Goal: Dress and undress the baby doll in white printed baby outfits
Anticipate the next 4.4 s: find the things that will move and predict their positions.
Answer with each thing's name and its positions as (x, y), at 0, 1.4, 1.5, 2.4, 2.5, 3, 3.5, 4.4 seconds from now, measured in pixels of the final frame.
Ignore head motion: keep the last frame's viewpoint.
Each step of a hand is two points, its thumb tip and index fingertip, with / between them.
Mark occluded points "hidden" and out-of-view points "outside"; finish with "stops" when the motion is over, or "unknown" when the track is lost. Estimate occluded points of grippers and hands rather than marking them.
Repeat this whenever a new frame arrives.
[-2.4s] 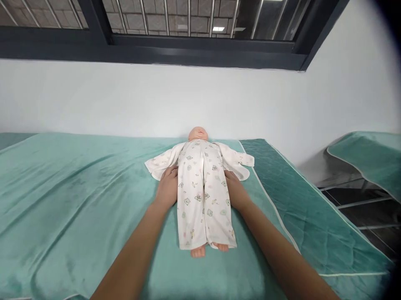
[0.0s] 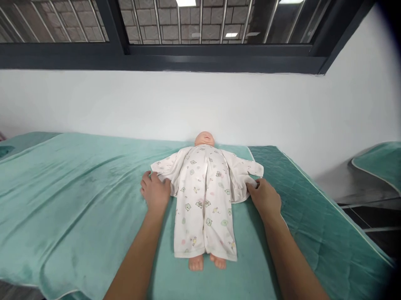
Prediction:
left hand: (166, 180)/(157, 173) (166, 168)/(166, 165) unknown
right hand: (250, 184)/(255, 185) (212, 150)/(211, 152) (213, 150)/(211, 149) (211, 150)/(207, 147) stops

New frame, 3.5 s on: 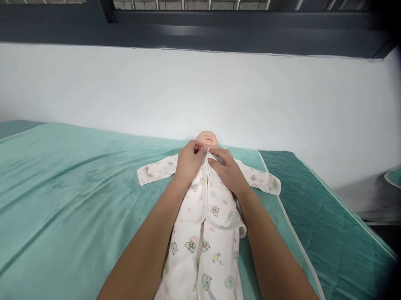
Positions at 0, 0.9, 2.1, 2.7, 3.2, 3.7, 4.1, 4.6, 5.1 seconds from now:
left hand: (205, 148)/(205, 148) (204, 155)/(207, 147) (200, 151)/(208, 150) (199, 151)/(209, 150) (198, 152)/(207, 151) (198, 163)/(206, 160) (202, 163)/(205, 164) (203, 163)/(203, 168) (208, 160)/(209, 165)
right hand: (211, 160)/(208, 151) (212, 158)/(208, 153) (215, 157)/(207, 155) (214, 158)/(208, 154) (214, 158)/(209, 154) (221, 158)/(217, 154) (209, 168)/(211, 169) (211, 168)/(211, 169) (216, 162)/(213, 163)

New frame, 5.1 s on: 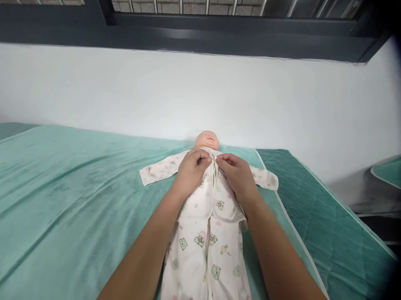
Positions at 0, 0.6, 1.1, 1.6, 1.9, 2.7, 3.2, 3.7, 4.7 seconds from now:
left hand: (210, 159)/(211, 164) (209, 161)/(210, 167) (208, 162)/(209, 168) (204, 163)/(206, 165) (211, 181)/(209, 182) (213, 179)/(211, 182) (215, 181)/(211, 181) (213, 179)/(210, 179) (187, 161)/(189, 159)
right hand: (218, 160)/(215, 162) (209, 168)/(211, 163) (209, 170)/(210, 163) (214, 182)/(226, 189) (218, 186)/(227, 193) (216, 176)/(217, 190) (221, 172)/(217, 181) (212, 181)/(212, 179) (230, 170)/(228, 161)

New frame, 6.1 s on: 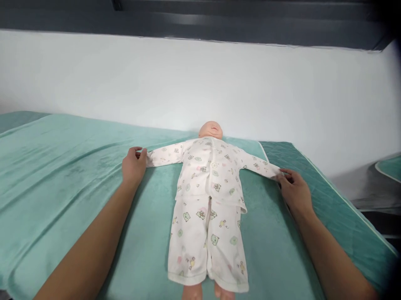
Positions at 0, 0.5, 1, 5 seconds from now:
left hand: (145, 151)/(143, 149) (143, 151)/(138, 145) (146, 154)/(136, 140) outside/(76, 288)
right hand: (279, 175)/(279, 170) (274, 172)/(276, 164) (276, 172)/(280, 160) unknown

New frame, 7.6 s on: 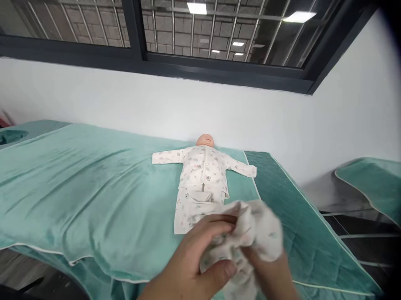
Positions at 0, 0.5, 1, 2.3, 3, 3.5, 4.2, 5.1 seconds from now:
white baby outfit with teal prints: (246, 240) (269, 239) (293, 233) (295, 221) stops
left hand: (236, 263)/(239, 226) (268, 279)/(280, 251) (189, 218)/(193, 213) (200, 150)/(202, 148) (204, 147)/(207, 147) (203, 148)/(209, 146) (205, 153)/(208, 151) (203, 154)/(210, 152)
right hand: (238, 233)/(241, 214) (270, 229)/(272, 219) (287, 208)/(297, 194) (216, 158)/(214, 151) (209, 152)/(206, 147) (208, 153)/(204, 148) (212, 156)/(207, 154) (212, 156)/(209, 155)

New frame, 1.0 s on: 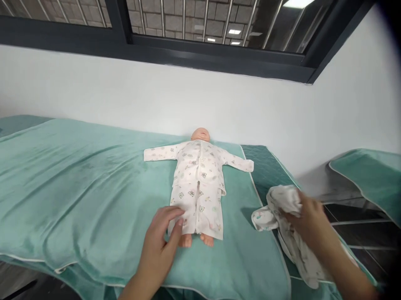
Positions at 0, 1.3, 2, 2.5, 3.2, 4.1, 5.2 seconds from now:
white baby outfit with teal prints: (289, 227) (292, 215) stops
left hand: (182, 222)/(186, 216) (194, 146)/(196, 144) (198, 143)/(202, 142) (197, 143)/(204, 141) (199, 149)/(202, 147) (197, 150)/(205, 148) (199, 159)/(199, 163)
right hand: (285, 204)/(294, 189) (211, 155)/(209, 146) (204, 147)/(201, 142) (203, 149)/(199, 144) (207, 152)/(202, 150) (207, 152)/(204, 151) (202, 162)/(202, 162)

